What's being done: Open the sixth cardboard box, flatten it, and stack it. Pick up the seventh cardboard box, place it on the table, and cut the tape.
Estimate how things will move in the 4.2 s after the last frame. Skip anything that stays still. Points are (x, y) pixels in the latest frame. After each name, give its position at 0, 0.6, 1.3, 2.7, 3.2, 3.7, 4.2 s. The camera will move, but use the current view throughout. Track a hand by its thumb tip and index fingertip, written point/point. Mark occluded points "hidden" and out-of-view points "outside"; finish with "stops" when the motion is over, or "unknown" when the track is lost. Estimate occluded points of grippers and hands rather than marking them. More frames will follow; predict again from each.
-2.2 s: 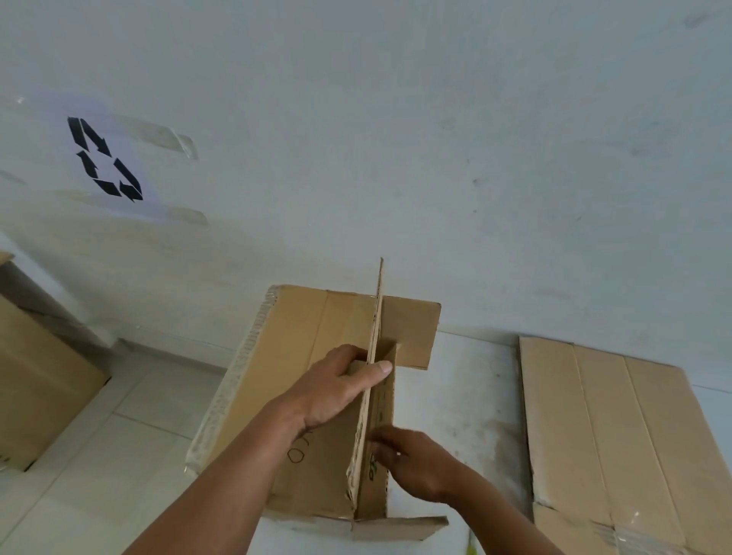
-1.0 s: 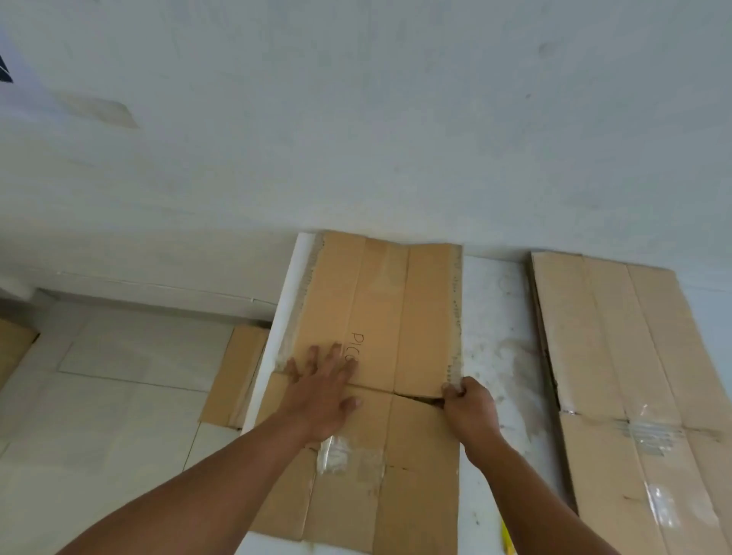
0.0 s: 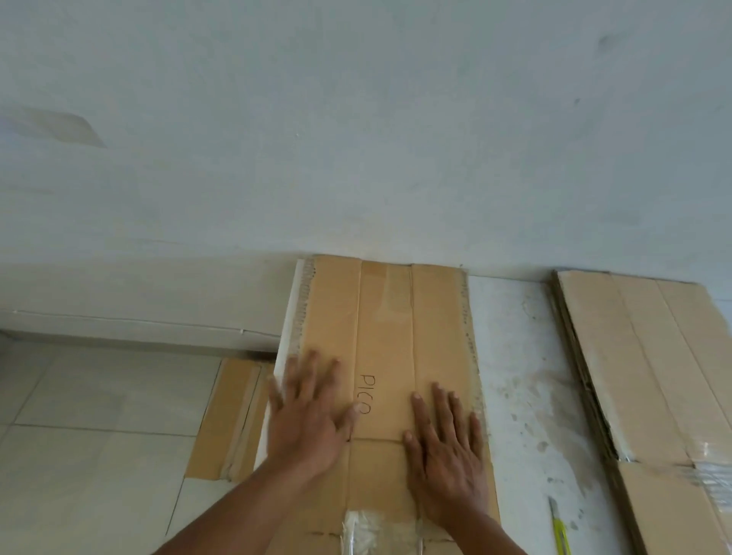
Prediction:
cardboard box marked PICO with gray taped edges: (383, 429) (371, 428) (488, 426) (682, 408) stops
left hand: (356, 400)/(335, 355) (303, 408)/(268, 391) (438, 416)/(409, 389) (614, 439)/(573, 398) outside/(247, 529) outside/(60, 534) (147, 454)/(153, 432)
right hand: (410, 432)/(420, 392) (412, 434)/(456, 395) (680, 441)/(687, 391) outside (442, 493)/(427, 483) (172, 537)/(174, 506) (214, 442)/(236, 433)

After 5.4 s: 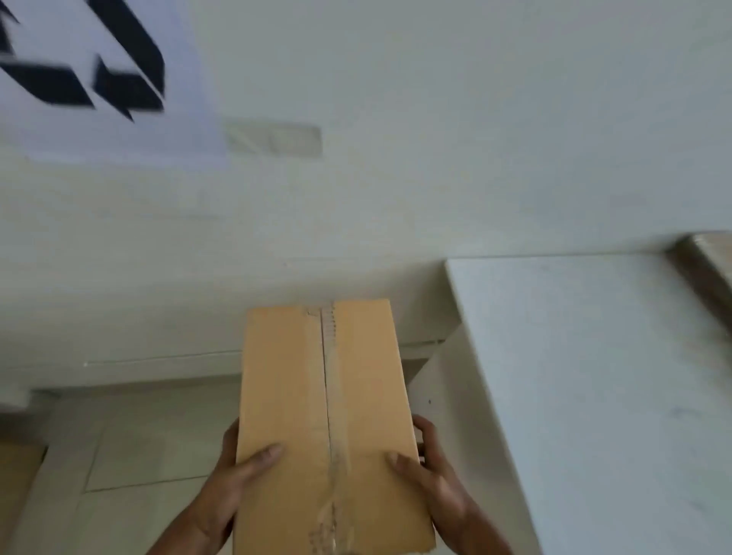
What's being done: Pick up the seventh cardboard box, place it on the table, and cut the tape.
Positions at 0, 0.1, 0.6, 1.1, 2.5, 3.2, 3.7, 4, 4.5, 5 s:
brown cardboard box with taped center seam: (329, 429) (345, 434) outside outside (721, 434) (704, 428) outside outside outside outside
yellow utility knife: outside outside outside outside (683, 328) (694, 360) outside outside outside outside
left hand: (295, 461)/(268, 422) (297, 464)/(277, 413) (731, 528)/(579, 414) outside/(656, 414) (670, 345)/(642, 304) (656, 353)/(629, 305) outside outside outside outside
right hand: (388, 464)/(399, 422) (420, 477)/(429, 420) outside outside (729, 364)/(689, 324) outside/(691, 351) outside outside outside outside

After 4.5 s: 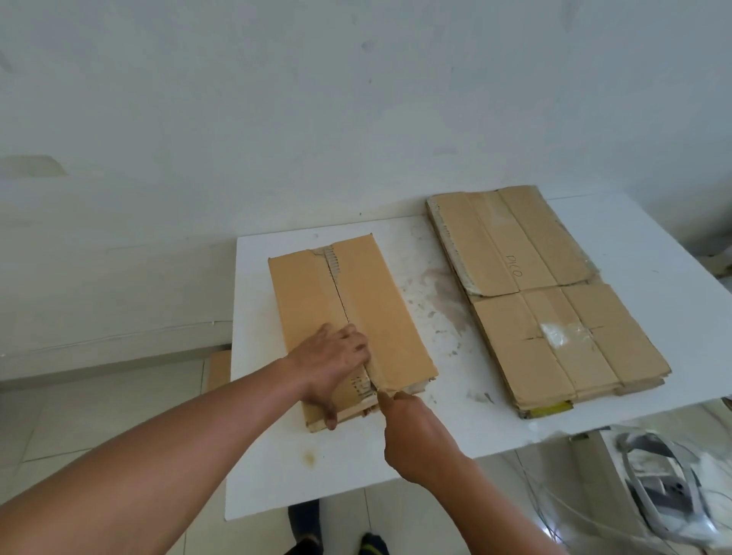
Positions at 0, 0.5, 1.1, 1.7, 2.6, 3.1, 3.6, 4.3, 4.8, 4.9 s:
brown cardboard box with taped center seam: (349, 326) (350, 325) (349, 324) (345, 326) (346, 324) (347, 328) (347, 330) (332, 307) (330, 320) (329, 315)
yellow utility knife: (379, 394) (378, 392) (377, 404) (372, 399) (378, 390) (394, 389) (404, 395) (401, 325) (405, 250) (399, 237)
left hand: (339, 427)/(366, 358) (334, 426)/(366, 356) (334, 423)/(364, 363) (372, 363)/(372, 348) (362, 374)/(430, 352) (367, 372)/(427, 354) (365, 376)/(414, 353) (323, 332)/(315, 287) (331, 320)/(329, 268) (332, 313)/(323, 264)
right hand: (402, 428)/(381, 400) (395, 433)/(380, 391) (391, 422)/(376, 391) (399, 441)/(372, 388) (408, 427)/(374, 381) (434, 409)/(384, 378) (441, 414)/(395, 384) (355, 355)/(392, 355) (400, 292)/(408, 278) (392, 275)/(403, 265)

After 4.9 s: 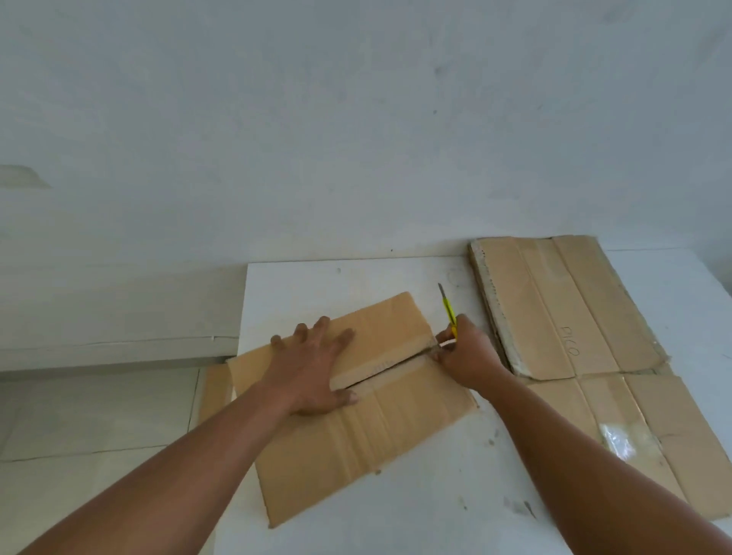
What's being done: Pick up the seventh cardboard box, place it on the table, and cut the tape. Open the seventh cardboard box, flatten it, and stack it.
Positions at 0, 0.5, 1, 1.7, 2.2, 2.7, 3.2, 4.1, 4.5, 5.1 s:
brown cardboard box with taped center seam: (352, 395) (379, 378) (381, 358) (382, 361) (379, 366) (379, 367) (375, 364) stops
yellow utility knife: (450, 311) (444, 348) (424, 308) (408, 419) (419, 458) (403, 484) (419, 464) (456, 451) (490, 481) (486, 480)
left hand: (357, 395)/(350, 327) (391, 364)/(321, 335) (394, 455)/(361, 355) (372, 472)/(387, 375) (375, 476)/(395, 402) (370, 472)/(386, 408) (401, 393)/(407, 377) (396, 404)/(460, 383) (395, 399)/(434, 343) (390, 393)/(339, 333)
right hand: (432, 348)/(446, 338) (416, 393)/(443, 370) (419, 345)/(430, 320) (417, 430)/(405, 428) (432, 487)/(420, 444) (413, 499)/(395, 514) (445, 497)/(430, 437) (490, 466)/(460, 421) (493, 497)/(486, 498) (466, 393)/(470, 380)

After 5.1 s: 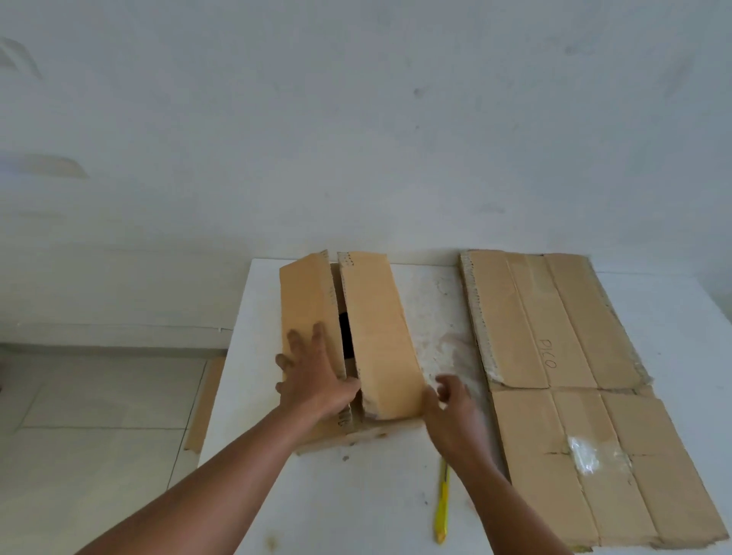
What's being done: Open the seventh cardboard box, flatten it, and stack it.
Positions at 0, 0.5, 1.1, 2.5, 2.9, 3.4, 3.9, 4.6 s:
brown cardboard box with taped center seam: (349, 349) (357, 360) (338, 351) (263, 341) (262, 341) (305, 339) (300, 337) (320, 320)
left hand: (356, 379)/(316, 321) (284, 365)/(280, 323) (271, 385)/(302, 316) (233, 236)/(223, 223) (310, 303)/(313, 265) (356, 290)/(348, 296) (340, 280)/(343, 282) (344, 311)/(335, 272)
right hand: (427, 386)/(436, 377) (417, 349)/(429, 327) (373, 320)/(355, 313) (179, 385)/(233, 347) (301, 366)/(277, 356) (412, 323)/(407, 335) (346, 317)/(338, 328) (378, 329)/(380, 324)

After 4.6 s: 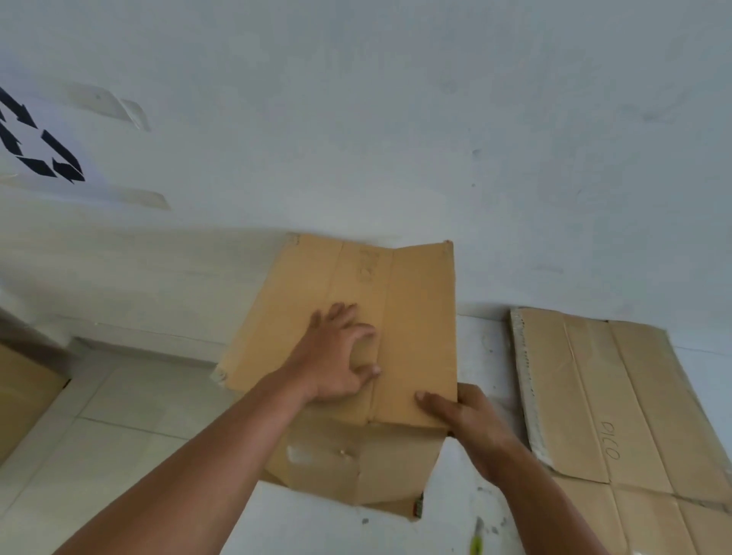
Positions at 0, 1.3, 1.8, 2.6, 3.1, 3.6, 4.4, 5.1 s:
brown cardboard box with taped center seam: (355, 372) (324, 441) (332, 425) (326, 441) (312, 459) (353, 445) (654, 489) (655, 490)
left hand: (380, 365)/(375, 322) (334, 432)/(335, 394) (344, 377)/(334, 377) (305, 408)/(287, 376) (278, 414)/(253, 400) (300, 387)/(280, 375) (548, 430)/(522, 409) (556, 439)/(526, 415)
right hand: (413, 392)/(416, 385) (341, 434)/(353, 405) (351, 383)/(361, 375) (356, 360)/(369, 338) (368, 442)/(421, 449) (446, 413)/(457, 432) (727, 456)/outside (716, 466)/outside

